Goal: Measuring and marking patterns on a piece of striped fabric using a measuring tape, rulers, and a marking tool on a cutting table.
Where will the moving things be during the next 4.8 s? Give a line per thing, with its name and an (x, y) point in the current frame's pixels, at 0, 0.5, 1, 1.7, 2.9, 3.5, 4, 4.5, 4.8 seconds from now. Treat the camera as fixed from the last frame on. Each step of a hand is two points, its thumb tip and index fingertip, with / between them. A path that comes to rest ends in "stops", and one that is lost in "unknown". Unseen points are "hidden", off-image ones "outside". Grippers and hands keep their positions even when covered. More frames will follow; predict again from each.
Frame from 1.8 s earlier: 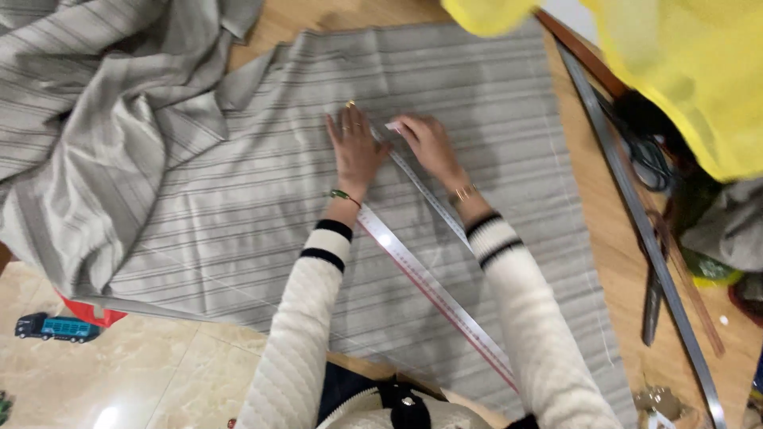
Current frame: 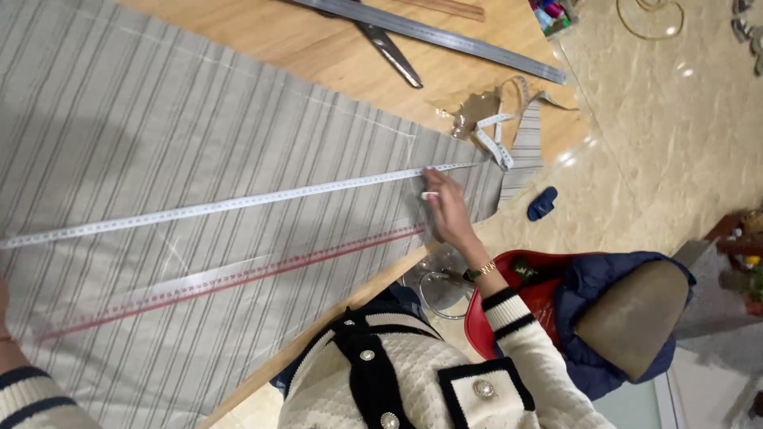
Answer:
white measuring tape: (268, 198) (267, 200) (267, 199) (238, 203) (223, 206) (243, 268) (262, 268) stops
clear ruler with red markings: (232, 279) (232, 279) (232, 279) (219, 276) (335, 67) stops
white tailor's chalk: (429, 195) (427, 191) (414, 200) (365, 234) (392, 182) (407, 205) (420, 214) stops
right hand: (428, 193)/(426, 192) (425, 191)/(423, 193) (411, 201)/(408, 199) (365, 232)/(362, 235) (388, 186)/(396, 187) (404, 206)/(410, 208) (423, 212)/(421, 202) (420, 219)/(417, 215) (423, 217)/(419, 214)

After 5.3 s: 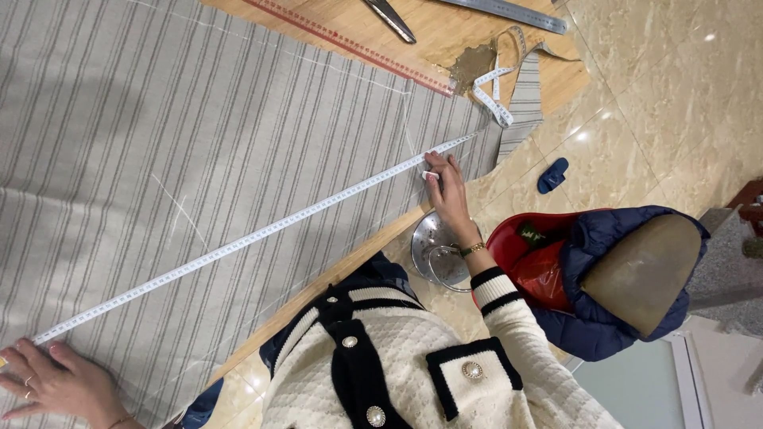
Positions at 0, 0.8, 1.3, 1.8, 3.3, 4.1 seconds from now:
white measuring tape: (280, 225) (279, 223) (275, 225) (243, 250) (191, 291) (248, 251)
white tailor's chalk: (430, 175) (423, 179) (424, 179) (421, 178) outside (406, 186)
left hand: (50, 346)/(20, 340) (49, 342)/(18, 339) (44, 345)/(11, 346) (53, 334)/(8, 359) (65, 335)/(7, 369) (61, 348)/(5, 377)
right hand: (430, 173)/(425, 167) (421, 177)/(419, 175) (423, 178)/(420, 177) (425, 176)/(419, 165) outside (407, 187)/(399, 168)

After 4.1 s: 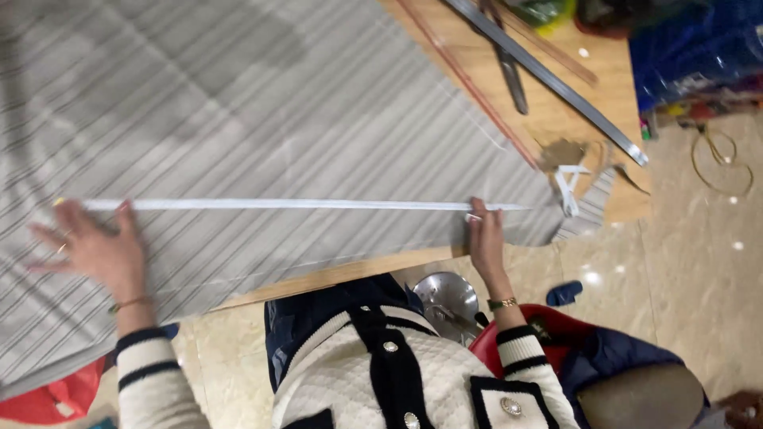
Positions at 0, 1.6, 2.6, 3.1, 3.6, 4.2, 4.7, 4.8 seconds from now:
white measuring tape: (322, 204) (344, 241) (341, 240) (346, 237) (354, 238) (258, 260) (239, 272) (241, 268)
white tailor's chalk: (473, 218) (498, 234) (495, 234) (496, 232) (504, 228) (186, 229) (51, 294) (62, 297)
left hand: (127, 203)/(68, 202) (117, 271)/(74, 282) (112, 269)/(70, 281) (119, 265)/(72, 274) (124, 267)/(85, 280) (137, 273)/(64, 285) (141, 268)/(77, 284) (146, 265)/(88, 280)
right hand: (476, 219)/(474, 202) (496, 233)/(493, 233) (494, 232)/(490, 230) (495, 231)/(492, 230) (502, 227)/(499, 218) (187, 234)/(180, 230) (48, 301)/(59, 284) (56, 303)/(66, 286)

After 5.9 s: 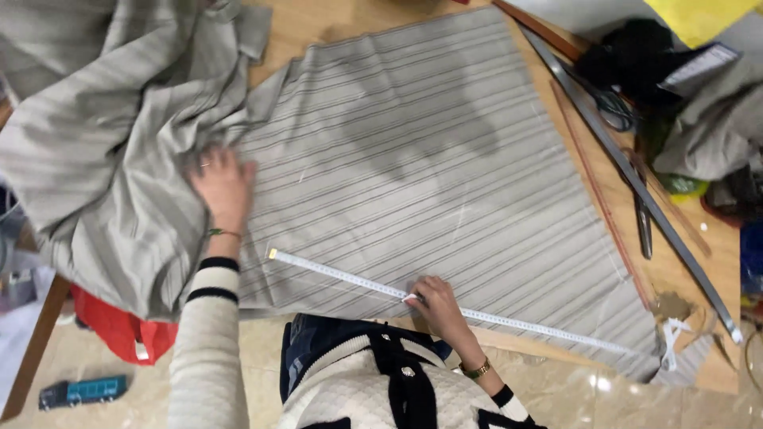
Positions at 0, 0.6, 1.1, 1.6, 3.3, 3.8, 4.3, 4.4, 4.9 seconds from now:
white measuring tape: (465, 313) (465, 311) (467, 304) (422, 284) (489, 236) (502, 241) (509, 239) stops
white tailor's chalk: (411, 297) (408, 296) (413, 287) (441, 276) (623, 301) (630, 307) (633, 312) (630, 311) (620, 318)
grey striped fabric: (304, 185) (315, 173) (307, 178) stops
left hand: (253, 165)/(233, 152) (328, 127)/(320, 103) (351, 179)/(351, 155) (337, 280)/(330, 261) unknown
right hand: (403, 301)/(412, 301) (401, 298)/(411, 298) (410, 286)/(416, 292) (436, 281)/(441, 282) (618, 300)/(621, 303) (626, 306)/(626, 309) (627, 310)/(627, 314) (626, 310)/(627, 312) (616, 315)/(619, 310)

